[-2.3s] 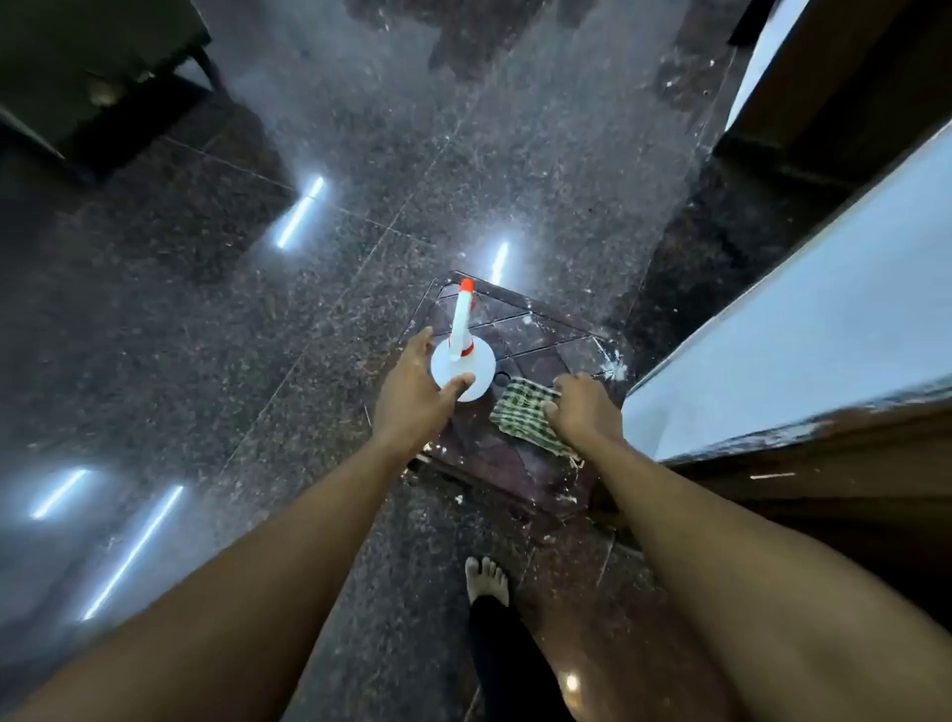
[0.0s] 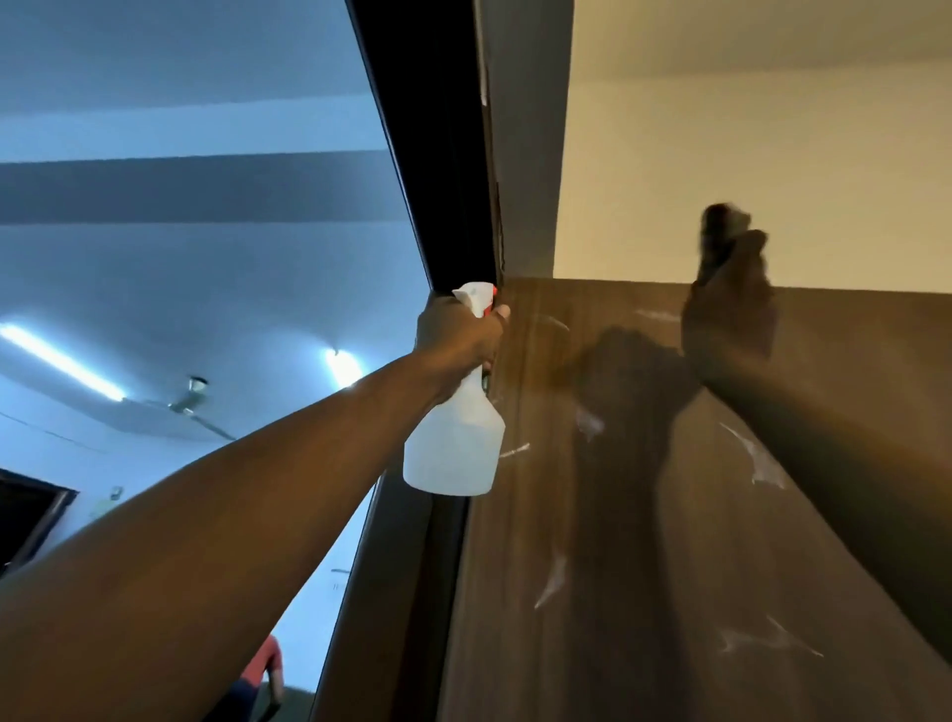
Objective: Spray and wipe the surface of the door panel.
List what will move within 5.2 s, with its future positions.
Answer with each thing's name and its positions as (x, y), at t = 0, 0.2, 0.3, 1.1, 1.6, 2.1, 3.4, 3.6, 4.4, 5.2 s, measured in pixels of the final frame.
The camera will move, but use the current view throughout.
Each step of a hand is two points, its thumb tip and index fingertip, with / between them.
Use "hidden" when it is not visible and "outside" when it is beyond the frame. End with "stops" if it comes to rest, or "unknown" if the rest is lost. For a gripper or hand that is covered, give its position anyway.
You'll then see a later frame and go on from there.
white spray bottle with red nozzle: (460, 414) (440, 413) (432, 416) (466, 438) (582, 420) (649, 440) (901, 466) outside outside outside
green checked cloth: (724, 243) (597, 314) (569, 287) (583, 319) (685, 310) (745, 292) outside outside outside outside
left hand: (505, 302)/(480, 314) (481, 302)/(462, 313) (475, 303)/(461, 318) (509, 322)/(496, 344) (649, 306)/(631, 339) (724, 314)/(699, 343) outside/(939, 356) outside outside outside
right hand: (722, 265)/(746, 242) (577, 317)/(592, 294) (533, 292)/(549, 270) (555, 342)/(558, 303) (647, 325)/(642, 287) (695, 301)/(697, 266) (892, 329)/(874, 289) outside outside outside

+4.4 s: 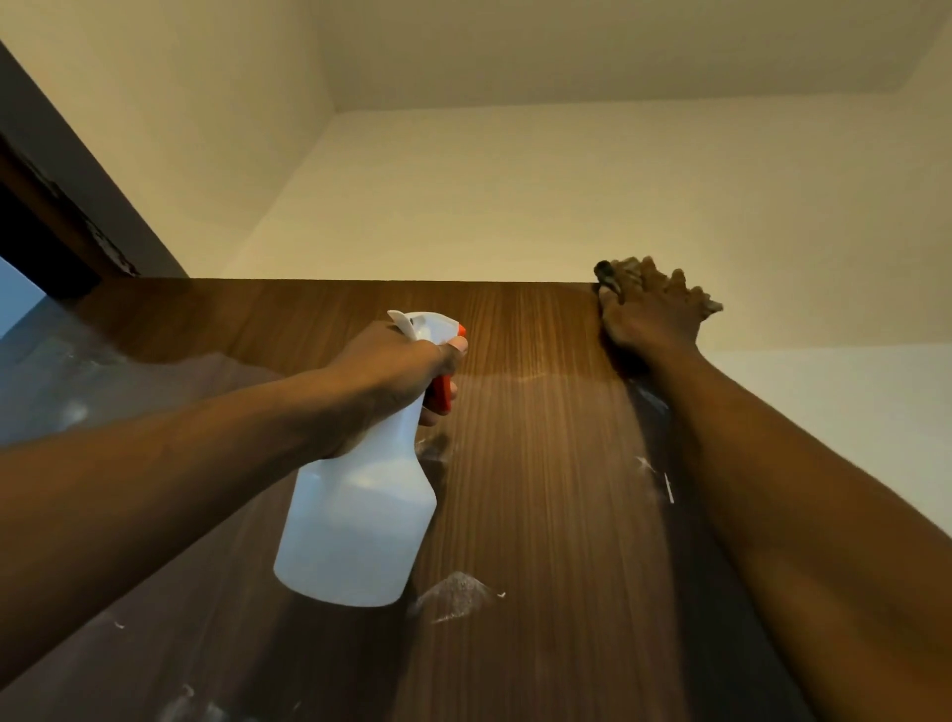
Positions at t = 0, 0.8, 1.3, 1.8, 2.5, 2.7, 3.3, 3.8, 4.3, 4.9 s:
white spray bottle with red nozzle: (372, 473) (391, 598) (283, 615) (173, 636) outside outside outside outside outside outside
green checked cloth: (654, 290) (616, 400) (569, 374) (557, 395) (428, 388) (339, 418) (254, 386) (232, 369) (174, 388) (87, 374)
left hand: (464, 337)/(455, 366) (488, 420)/(475, 438) (398, 420)/(387, 428) (305, 434)/(302, 449) (137, 418)/(151, 429) (87, 402)/(98, 423) outside/(11, 424) outside outside outside
right hand: (609, 290)/(623, 266) (571, 436)/(571, 383) (519, 399)/(527, 357) (504, 420)/(516, 375) (370, 411)/(397, 366) (286, 456)/(306, 400) (197, 416)/(227, 370) (173, 390)/(211, 348) (118, 412)/(163, 370) (32, 399)/(78, 358)

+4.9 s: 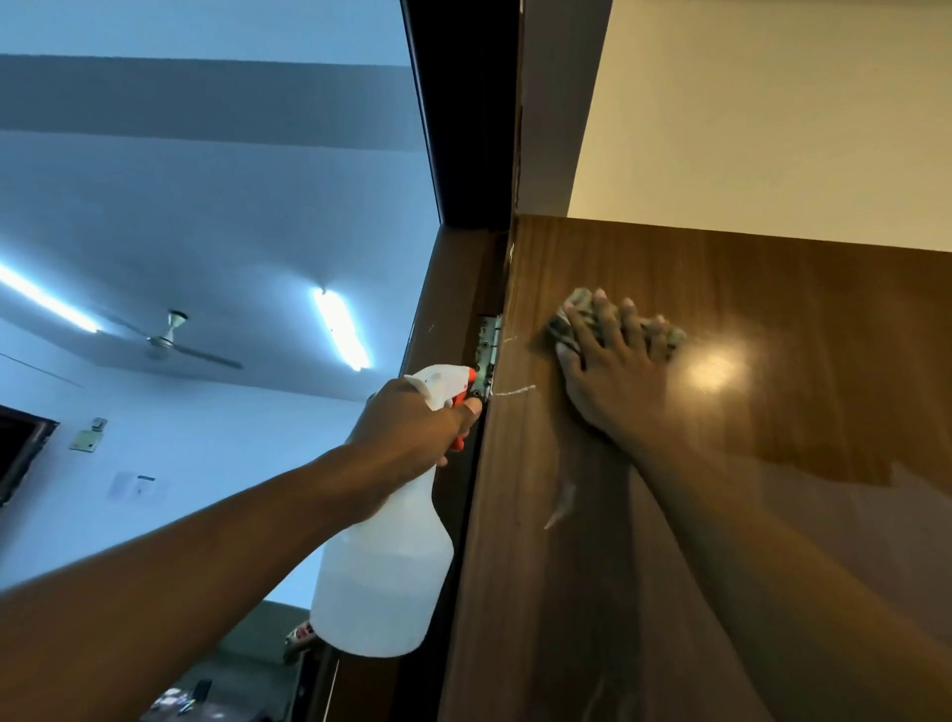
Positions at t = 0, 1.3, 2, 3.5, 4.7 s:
white spray bottle with red nozzle: (394, 524) (445, 582) (553, 613) (862, 692) outside
green checked cloth: (613, 327) (605, 417) (688, 486) outside outside
left hand: (473, 393)/(445, 396) (521, 443)/(495, 449) (614, 475)/(587, 482) (912, 539)/(854, 538) outside
right hand: (565, 347)/(576, 307) (552, 453)/(560, 403) (644, 529)/(637, 468) outside outside

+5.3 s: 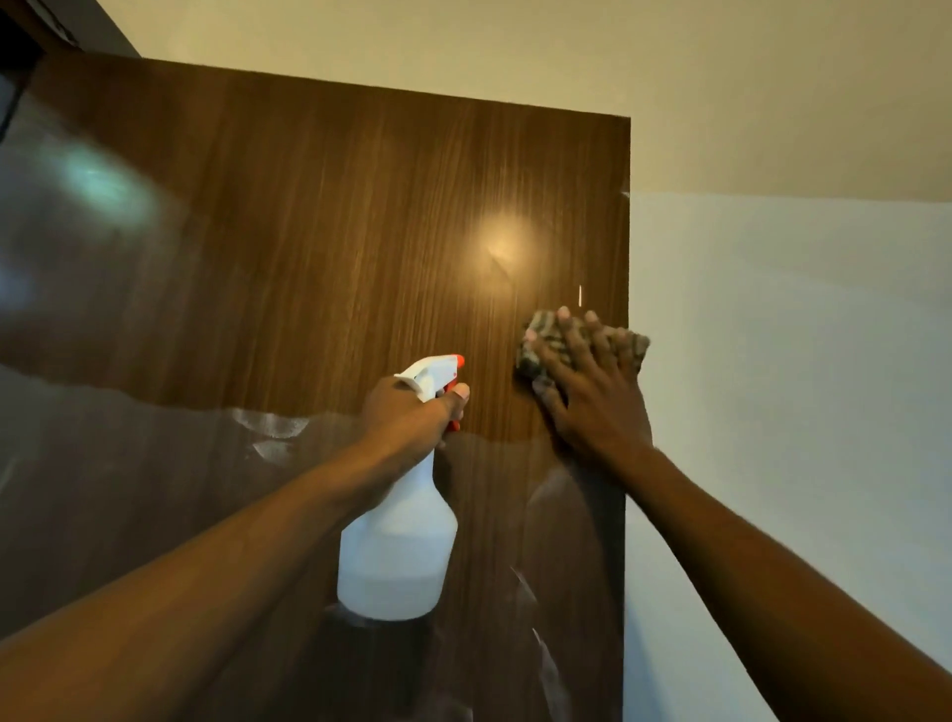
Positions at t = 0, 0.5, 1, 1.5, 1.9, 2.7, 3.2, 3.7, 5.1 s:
white spray bottle with red nozzle: (405, 500) (407, 653) (342, 706) (222, 719) (166, 708) outside outside outside outside
green checked cloth: (580, 348) (552, 469) (531, 500) (499, 441) (500, 461) (294, 422) (283, 436) (186, 511) outside
left hand: (462, 379)/(437, 376) (469, 509)/(447, 499) (425, 557)/(395, 501) (307, 545)/(295, 514) (261, 548)/(251, 517) (93, 507)/(98, 467) outside/(8, 496) (5, 559)/(36, 511) outside
right hand: (540, 382)/(543, 335) (512, 507)/(511, 452) (490, 546)/(488, 488) (456, 475)/(466, 420) (451, 487)/(473, 436) (245, 459)/(260, 401) (235, 461)/(257, 406) (151, 559)/(133, 500) outside

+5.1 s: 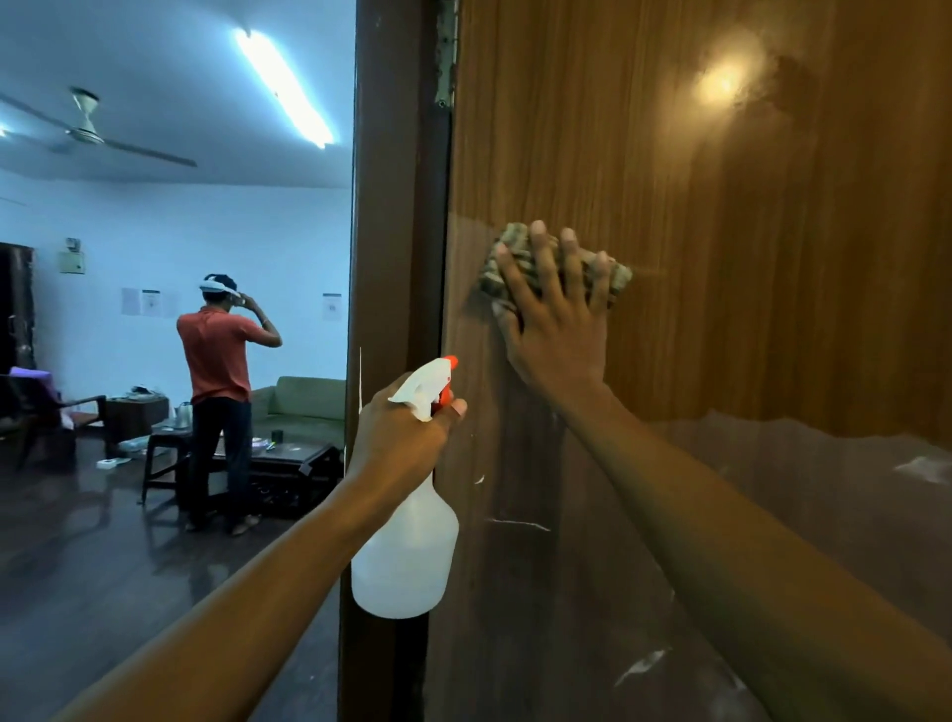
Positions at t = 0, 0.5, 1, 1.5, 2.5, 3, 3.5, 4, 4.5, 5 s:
white spray bottle with red nozzle: (409, 499) (377, 495) (433, 532) (427, 561) (519, 638) (649, 647) (773, 643) (844, 651) outside outside
green checked cloth: (553, 268) (516, 219) (526, 451) (496, 465) (695, 451) (726, 456) (843, 440) (930, 437) outside outside
left hand: (462, 395)/(431, 371) (427, 390)/(412, 350) (485, 435)/(474, 389) (482, 456)/(460, 415) (576, 524)/(544, 473) (700, 537)/(656, 484) (815, 529)/(756, 480) (888, 538)/(812, 493) outside/(903, 492) outside
right hand: (503, 300)/(514, 245) (464, 253)/(472, 198) (501, 487)/(483, 440) (478, 507)/(455, 463) (648, 481)/(650, 429) (686, 491)/(684, 441) (791, 471)/(799, 420) (867, 464)/(883, 409) outside outside

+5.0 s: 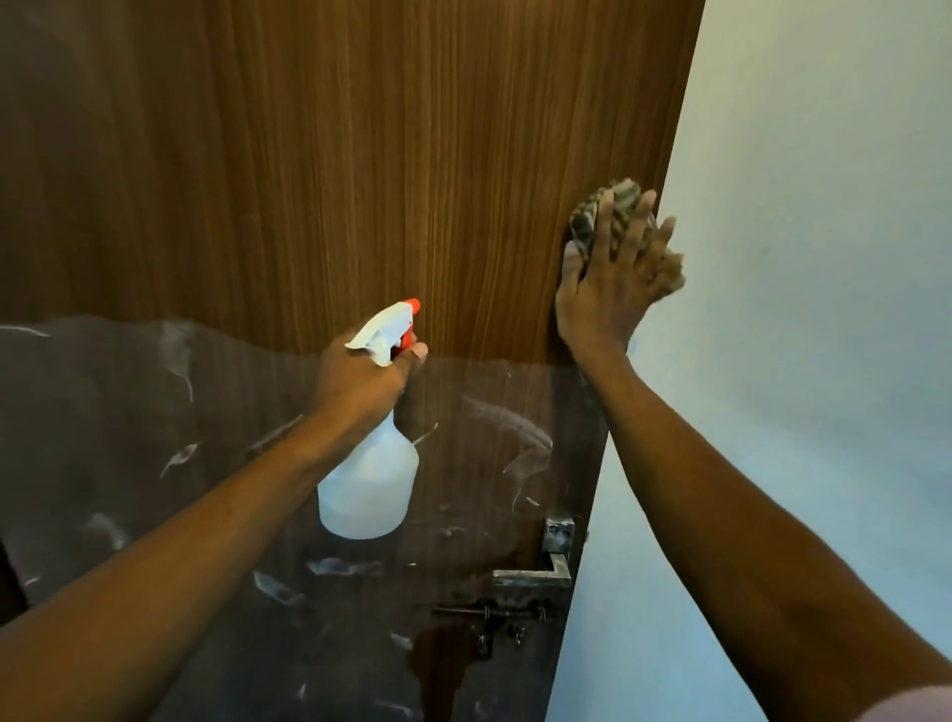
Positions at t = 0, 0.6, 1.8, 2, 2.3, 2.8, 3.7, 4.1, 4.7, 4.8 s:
white spray bottle with red nozzle: (372, 432) (406, 523) (216, 544) (160, 549) (86, 531) outside outside outside outside outside
green checked cloth: (625, 238) (570, 345) (402, 401) (444, 387) (312, 371) (243, 341) (209, 402) (106, 379) (43, 394) (25, 342)
left hand: (418, 339)/(384, 314) (449, 431)/(420, 410) (259, 444)/(240, 419) (201, 445)/(191, 425) (137, 428)/(127, 403) (31, 434)/(25, 407) outside outside outside outside
right hand: (579, 238)/(620, 198) (526, 363)/(554, 317) (389, 432)/(366, 385) (421, 416)/(419, 360) (292, 408)/(273, 353) (214, 373)/(209, 312) (203, 428)/(162, 381) (96, 408)/(60, 359) (43, 421)/outside (12, 366)/outside

